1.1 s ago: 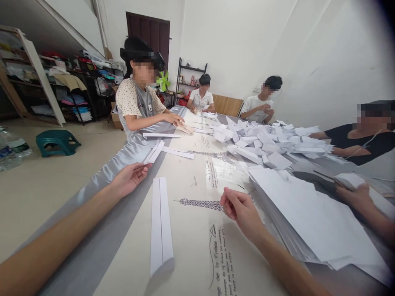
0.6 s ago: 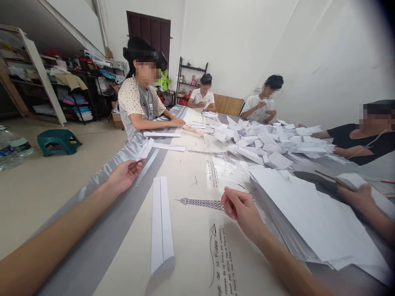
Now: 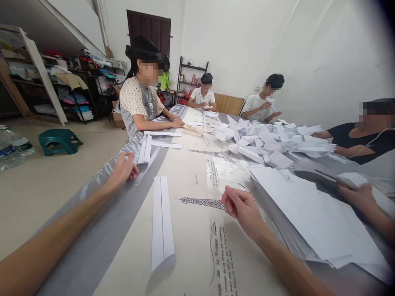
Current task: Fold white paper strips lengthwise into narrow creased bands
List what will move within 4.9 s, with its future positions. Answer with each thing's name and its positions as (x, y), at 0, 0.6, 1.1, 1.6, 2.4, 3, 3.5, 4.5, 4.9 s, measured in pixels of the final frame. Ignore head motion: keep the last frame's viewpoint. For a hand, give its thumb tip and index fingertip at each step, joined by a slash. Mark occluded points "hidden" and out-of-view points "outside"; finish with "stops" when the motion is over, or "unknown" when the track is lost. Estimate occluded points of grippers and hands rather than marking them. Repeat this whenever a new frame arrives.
creased white paper band with curled end: (163, 222) (165, 222) (165, 221) (166, 220) (176, 216) (175, 217) (178, 215) stops
white paper sheet: hidden hidden (290, 203) (282, 194) (238, 194) (209, 228) (205, 212) (199, 209) (200, 209)
left hand: (135, 155)/(134, 155) (173, 189)/(174, 192) (176, 193)/(180, 188) (175, 193)/(180, 188) (183, 198)/(181, 186) (181, 198)/(186, 183) (181, 198)/(187, 190) (178, 194)/(183, 192) (177, 193)/(181, 186)
right hand: (226, 187)/(223, 206) (263, 191)/(261, 190) (272, 190)/(266, 186) (264, 189)/(263, 192) (246, 188)/(243, 179) (209, 204)/(204, 198) (202, 193)/(201, 179) (196, 210)/(188, 192) (202, 213)/(192, 190)

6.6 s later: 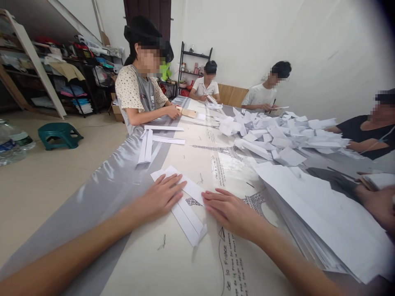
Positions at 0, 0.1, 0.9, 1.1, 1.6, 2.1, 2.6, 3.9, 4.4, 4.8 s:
creased white paper band with curled end: (181, 210) (181, 210) (181, 215) (181, 216) (180, 215) (179, 219) (173, 225) (176, 233) stops
white paper sheet: (196, 191) (196, 191) (197, 189) (197, 189) (202, 191) (198, 191) (198, 193) (185, 197) (180, 209) (174, 217)
left hand: (181, 195)/(188, 185) (182, 196)/(188, 189) (183, 197)/(191, 188) (181, 195)/(187, 188) (179, 192)/(186, 188) (176, 189)/(182, 183) (169, 178)/(159, 188) (166, 189)/(164, 196) (168, 203)/(161, 210) (176, 209)/(166, 216)
right hand: (210, 207)/(198, 207) (211, 205)/(201, 208) (206, 203)/(196, 190) (211, 200)/(200, 191) (223, 180)/(215, 179) (220, 190)/(216, 189) (229, 187)/(230, 192) (220, 188)/(222, 194) (219, 187)/(222, 195) (215, 192)/(217, 201)

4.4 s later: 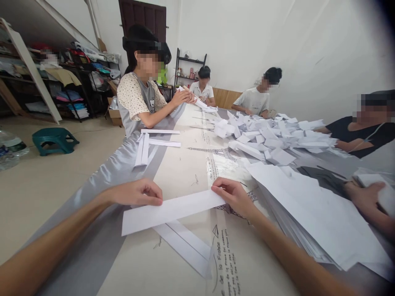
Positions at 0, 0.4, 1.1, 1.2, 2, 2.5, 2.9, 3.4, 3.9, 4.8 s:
creased white paper band with curled end: (173, 233) (173, 233) (173, 233) (173, 233) (177, 243) (175, 226) stops
white paper sheet: (176, 209) (170, 216) (164, 231) (164, 229) (186, 242) (193, 206) (194, 207) (194, 202) (192, 207) (190, 183)
left hand: (164, 203)/(157, 210) (171, 209)/(162, 216) (185, 214)/(164, 219) (184, 210)/(163, 216) (191, 208)/(174, 223) (169, 174)/(169, 191) (180, 186)/(175, 200) (185, 194)/(179, 208) (169, 173)/(164, 188) (154, 162)/(152, 173)
right hand: (213, 186)/(216, 194) (209, 191)/(211, 200) (204, 197)/(203, 201) (205, 195)/(205, 201) (197, 206)/(200, 216) (195, 210)/(190, 182) (193, 211)/(190, 185) (190, 223)/(186, 193) (191, 227)/(186, 200) (207, 207)/(201, 189)

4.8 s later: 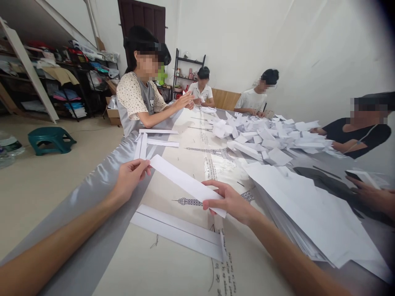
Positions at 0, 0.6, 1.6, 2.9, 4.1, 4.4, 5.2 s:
white paper sheet: (187, 183) (186, 190) (192, 197) (188, 194) (193, 201) (193, 199) (187, 194)
left hand: (151, 161)/(150, 172) (172, 194)/(177, 190) (183, 212)/(191, 200) (182, 212)/(189, 205) (179, 211)/(189, 204) (179, 211)/(190, 204) (178, 210)/(183, 205)
right hand: (204, 207)/(198, 189) (203, 207)/(198, 197) (201, 204)/(199, 198) (201, 209)/(191, 197) (203, 195)/(195, 189) (202, 208)/(191, 192) (200, 213)/(183, 199)

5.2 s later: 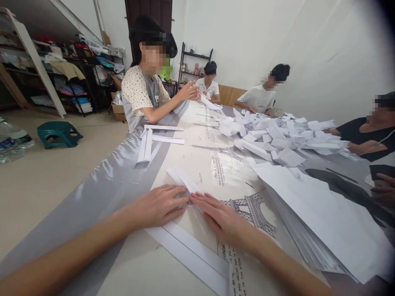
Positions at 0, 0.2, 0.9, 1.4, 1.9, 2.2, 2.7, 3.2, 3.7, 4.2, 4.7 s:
creased white paper band with curled end: (184, 248) (184, 248) (184, 248) (184, 248) (184, 248) (184, 248) (184, 248) (184, 248) (178, 247) stops
left hand: (184, 210)/(188, 204) (183, 208)/(187, 204) (181, 198)/(191, 195) (182, 199)/(188, 197) (176, 191)/(183, 193) (174, 193)/(182, 194) (180, 201)/(185, 195) (180, 197)/(186, 193) (175, 185)/(177, 186) (171, 183)/(167, 184) (171, 182)/(166, 184)
right hand: (207, 214)/(190, 198) (208, 215)/(187, 199) (208, 216)/(188, 198) (208, 216)/(192, 201) (208, 216)/(190, 204) (208, 216)/(191, 206) (208, 216)/(190, 205) (207, 218)/(191, 207) (205, 219)/(189, 209) (208, 224)/(195, 212) (207, 222)/(194, 216)

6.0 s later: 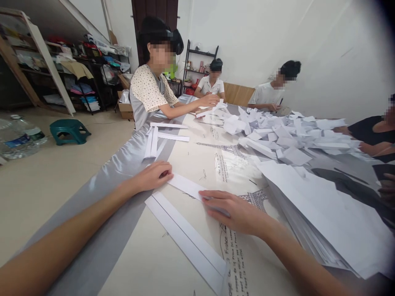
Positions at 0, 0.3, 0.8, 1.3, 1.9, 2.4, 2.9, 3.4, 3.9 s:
left hand: (173, 174)/(166, 178) (176, 177)/(172, 180) (178, 180)/(170, 181) (184, 191)/(179, 188) (184, 188)/(177, 190) (182, 188)/(178, 188) (176, 202)/(188, 197) (175, 211)/(191, 195) (178, 188)/(179, 181)
right hand: (211, 211)/(202, 208) (206, 211)/(196, 200) (208, 209)/(198, 200) (207, 197)/(202, 198) (208, 199)/(193, 194) (207, 199)/(193, 194) (206, 199)/(193, 193) (208, 200)/(192, 193) (210, 201)/(200, 199)

